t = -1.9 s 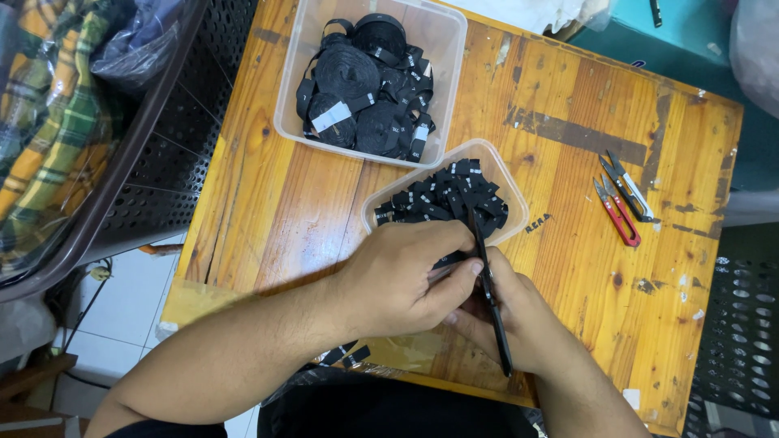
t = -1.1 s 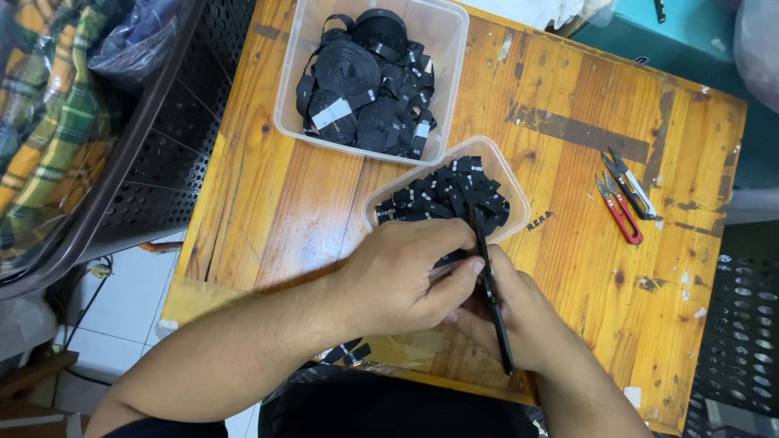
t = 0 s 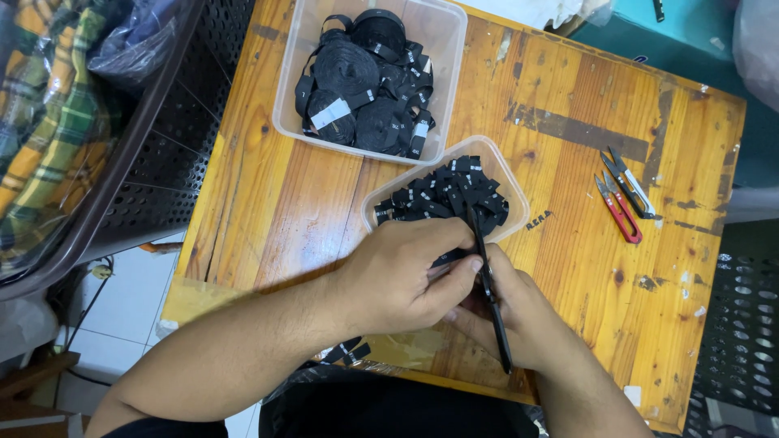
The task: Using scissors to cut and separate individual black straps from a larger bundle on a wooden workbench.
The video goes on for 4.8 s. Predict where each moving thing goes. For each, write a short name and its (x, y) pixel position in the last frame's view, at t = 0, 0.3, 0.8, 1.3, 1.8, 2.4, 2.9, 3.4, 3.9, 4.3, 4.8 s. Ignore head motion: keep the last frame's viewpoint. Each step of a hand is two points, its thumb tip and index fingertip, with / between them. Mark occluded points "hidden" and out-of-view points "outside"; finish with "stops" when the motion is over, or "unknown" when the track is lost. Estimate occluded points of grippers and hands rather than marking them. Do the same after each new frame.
large black scissors: (489, 287) (489, 286) (490, 286) (488, 287) (487, 286) (503, 292) (503, 295) (496, 296) (492, 295) (490, 293) (503, 284)
long black strap with white marks: (450, 257) (452, 256) (454, 258) (453, 260) (450, 258) (442, 246) (446, 238) (445, 241) (445, 244) (444, 244) (432, 232)
left hand: (470, 263)/(471, 258) (472, 261)/(473, 257) (479, 266)/(468, 264) (479, 267)/(468, 267) (477, 262)/(471, 267) (468, 243)/(462, 269) (467, 235)/(465, 258) (474, 235)/(470, 262) (473, 238)/(467, 258) (472, 238)/(465, 257) (460, 224)/(459, 243)
right hand: (443, 311)/(454, 253) (444, 310)/(456, 249) (447, 307)/(459, 255) (444, 309)/(455, 254) (443, 311)/(457, 254) (507, 363)/(461, 275) (526, 359)/(457, 282) (512, 353)/(460, 292) (501, 350)/(449, 269) (495, 345)/(447, 265) (517, 348)/(473, 295)

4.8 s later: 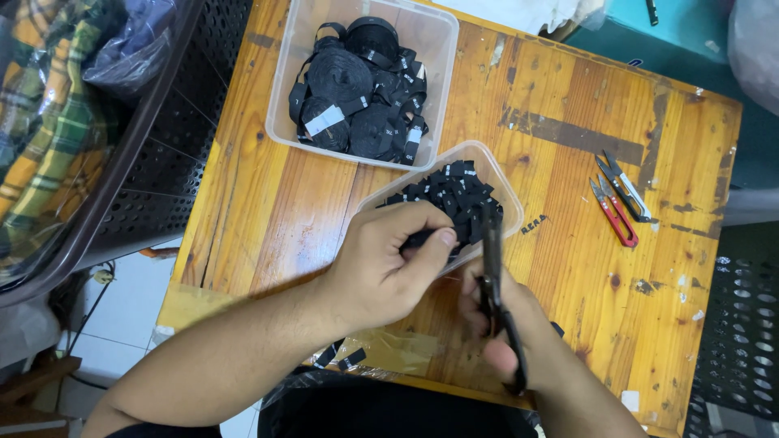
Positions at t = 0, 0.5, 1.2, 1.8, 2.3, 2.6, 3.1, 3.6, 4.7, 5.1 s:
large black scissors: (493, 290) (545, 271) (609, 264) (528, 287) (484, 299) (477, 299) (473, 298) (493, 289) (617, 245) (506, 299)
long black strap with white marks: (421, 238) (426, 241) (482, 270) (410, 222) (417, 243) (418, 247) (418, 249) (420, 240) (473, 262) (403, 226)
left hand: (448, 230)/(448, 249) (449, 237)/(465, 234) (480, 268)/(486, 267) (436, 215)/(435, 220) (445, 233)/(434, 249) (447, 236)/(435, 252) (447, 238)/(435, 253) (450, 230)/(448, 246) (477, 266)/(485, 276) (433, 219)/(437, 224)
right hand: (504, 354)/(465, 300) (521, 315)/(506, 268) (521, 273)/(566, 251) (543, 382)/(485, 267) (494, 377)/(449, 292) (485, 374)/(441, 295) (475, 369)/(438, 242) (485, 346)/(463, 292) (527, 262)/(572, 239) (532, 393)/(475, 298)

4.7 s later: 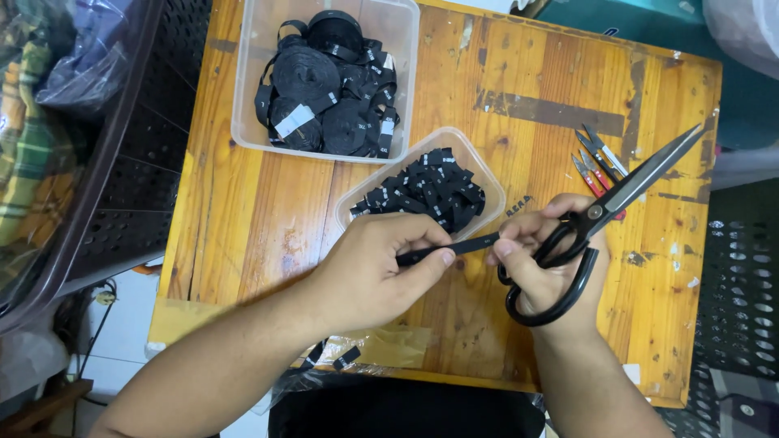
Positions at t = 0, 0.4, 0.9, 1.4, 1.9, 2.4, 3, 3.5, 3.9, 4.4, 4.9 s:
large black scissors: (590, 219) (482, 284) (449, 290) (452, 288) (445, 285) (450, 282) (524, 250) (528, 260) (515, 277) (526, 239) (506, 288)
long black strap with white marks: (448, 249) (363, 221) (364, 219) (385, 230) (384, 233) (383, 231) (369, 208) (430, 280) (442, 281) (423, 280) (343, 259)
left hand: (449, 253)/(459, 263) (390, 211)/(399, 215) (390, 212)/(391, 230) (414, 225)/(406, 242) (415, 226)/(407, 243) (413, 224)/(402, 240) (385, 203)/(402, 205) (409, 284)/(429, 277) (435, 308)/(449, 296) (399, 298)/(416, 301) (373, 245)/(379, 247)
right hand: (503, 244)/(546, 217) (508, 377)/(455, 286) (472, 375)/(432, 301) (455, 366)/(414, 273) (448, 358)/(406, 246) (449, 344)/(435, 292) (470, 297)/(485, 242) (459, 286)/(486, 230) (444, 300)/(473, 245) (458, 271)/(477, 216) (512, 358)/(468, 286)

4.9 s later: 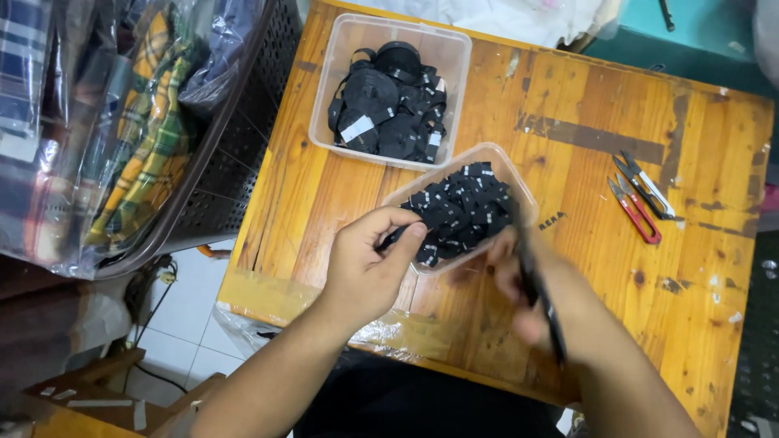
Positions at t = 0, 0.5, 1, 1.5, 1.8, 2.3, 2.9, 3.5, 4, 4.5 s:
large black scissors: (532, 274) (496, 271) (483, 264) (474, 262) (472, 264) (472, 264) (559, 227) (571, 220) (560, 228) (479, 262)
long black strap with white marks: (393, 237) (414, 208) (417, 212) (410, 215) (408, 217) (405, 215) (448, 246) (467, 243) (409, 213) (411, 208)
left hand: (419, 228)/(424, 231) (441, 200)/(447, 200) (445, 200)/(446, 207) (437, 202)/(439, 211) (434, 203)/(436, 214) (431, 202)/(433, 213) (468, 242)/(463, 250) (469, 240)/(468, 248) (439, 209)/(441, 214) (429, 207)/(432, 204)
right hand: (530, 325)/(498, 276) (498, 333)/(475, 283) (478, 314)/(461, 274) (466, 307)/(458, 277) (464, 311)/(453, 276) (456, 307)/(457, 279) (487, 251)/(520, 219) (499, 245)/(532, 213) (526, 231)/(527, 226) (485, 319)/(460, 283)

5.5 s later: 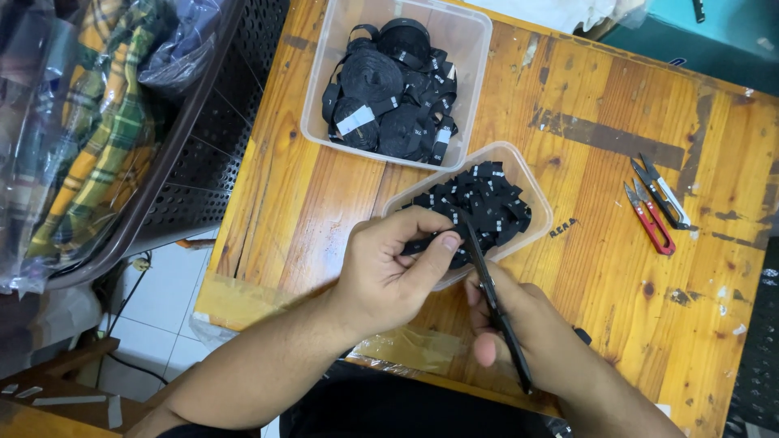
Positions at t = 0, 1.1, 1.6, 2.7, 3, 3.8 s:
large black scissors: (489, 292) (599, 252) (577, 270) (495, 304) (494, 302) (520, 298)
long black strap with white marks: (421, 245) (475, 276) (414, 242) (424, 251) stops
left hand: (453, 239)/(457, 239) (502, 281)/(499, 285) (447, 232)/(454, 241) (456, 243)/(458, 247) stops
right hand: (482, 354)/(472, 305) (508, 282)/(546, 247) (604, 359)/(535, 273) (501, 372)/(472, 313) (496, 367)/(471, 313) (503, 356)/(486, 291)

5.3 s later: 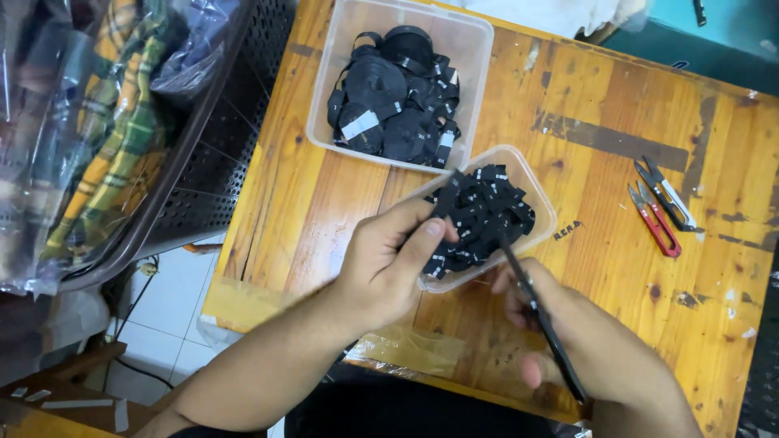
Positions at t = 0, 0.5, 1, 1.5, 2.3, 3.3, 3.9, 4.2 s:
large black scissors: (531, 298) (509, 306) (505, 305) (525, 303) (621, 246) (532, 297) (500, 304) (496, 303)
long black strap with white marks: (443, 204) (459, 243) (457, 241) (460, 247) (493, 275) (437, 235) (433, 249) (431, 250)
left hand: (436, 222)/(453, 239) (460, 253)/(448, 283) (455, 253)/(443, 283) (460, 256)/(440, 284) (484, 285)/(483, 294) (455, 239)/(460, 234) (461, 245)/(468, 257) (461, 248)/(463, 263)
right hand: (527, 373)/(497, 287) (525, 378)/(466, 268) (507, 366)/(471, 295) (506, 354)/(495, 303) (523, 283)/(563, 250) (539, 366)/(499, 296) (507, 375)/(471, 303) (499, 373)/(477, 311)

